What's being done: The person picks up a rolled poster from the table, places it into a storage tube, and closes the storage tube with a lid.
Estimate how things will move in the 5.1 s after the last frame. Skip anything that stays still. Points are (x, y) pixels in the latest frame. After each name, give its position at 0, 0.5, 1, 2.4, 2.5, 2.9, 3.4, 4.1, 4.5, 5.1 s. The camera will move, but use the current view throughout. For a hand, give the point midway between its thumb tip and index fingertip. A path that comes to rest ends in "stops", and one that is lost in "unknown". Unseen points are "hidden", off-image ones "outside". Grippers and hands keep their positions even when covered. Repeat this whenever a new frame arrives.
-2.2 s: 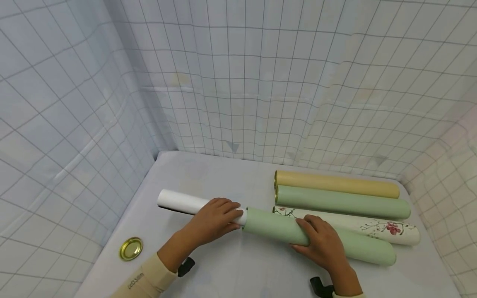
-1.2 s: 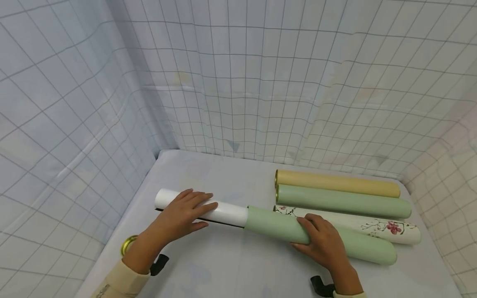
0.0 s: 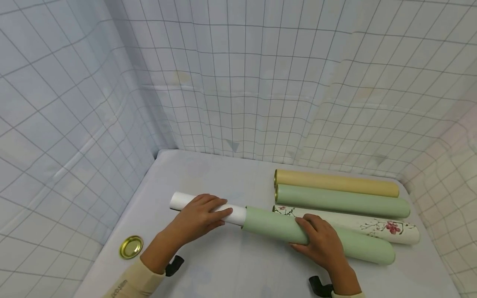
white rolled poster: (211, 209) (214, 211) (216, 212) (215, 212) (216, 212) (221, 216) (228, 217) (226, 216) (225, 217) (231, 220)
left hand: (219, 218) (227, 220) (232, 223) (197, 213) (197, 213) (205, 218) (218, 220) (213, 219) (208, 219) (216, 222)

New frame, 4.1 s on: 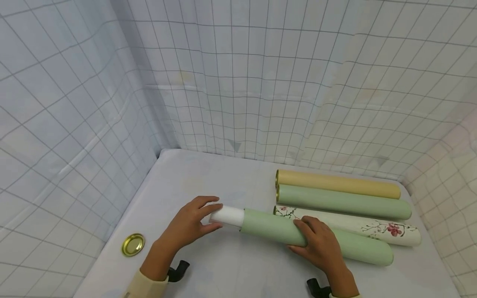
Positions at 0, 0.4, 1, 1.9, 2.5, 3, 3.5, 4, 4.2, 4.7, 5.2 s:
left hand: (214, 217) (209, 217) (218, 221) (231, 225) (230, 226) (223, 225) (203, 224) (170, 227) (155, 232) (140, 240) (138, 241)

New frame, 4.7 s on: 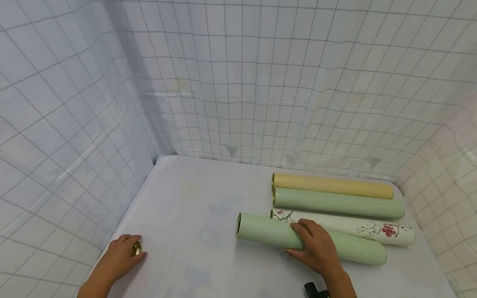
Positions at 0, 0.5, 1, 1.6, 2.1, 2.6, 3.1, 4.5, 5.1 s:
round gold lid: (134, 248) (134, 248) (137, 247) (160, 239) (170, 234) (193, 229) (213, 224) (236, 227) (235, 227)
left hand: (137, 246) (134, 248) (138, 245) (161, 236) (171, 231) (192, 229) (210, 224) (232, 227) (231, 226)

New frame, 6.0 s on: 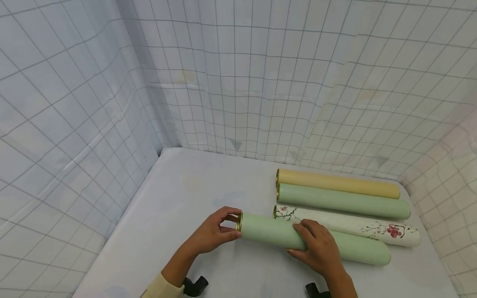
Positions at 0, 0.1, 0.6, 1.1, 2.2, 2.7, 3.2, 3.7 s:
light green storage tube: (315, 239) (315, 239) (316, 241) (315, 242) (345, 247) (347, 240) (346, 239) (345, 231)
round gold lid: (240, 223) (240, 224) (240, 225) (239, 229) (268, 232) (271, 228) (271, 227) (272, 219)
white floral storage tube: (347, 225) (347, 225) (347, 225) (347, 225) (347, 225) (345, 217) (345, 217) (343, 210)
left hand: (235, 223) (235, 223) (235, 226) (234, 229) (230, 229) (217, 235) (217, 236) unknown
right hand: (283, 237) (283, 238) (282, 239) (281, 242) (306, 244) (314, 237) (309, 240) (308, 237)

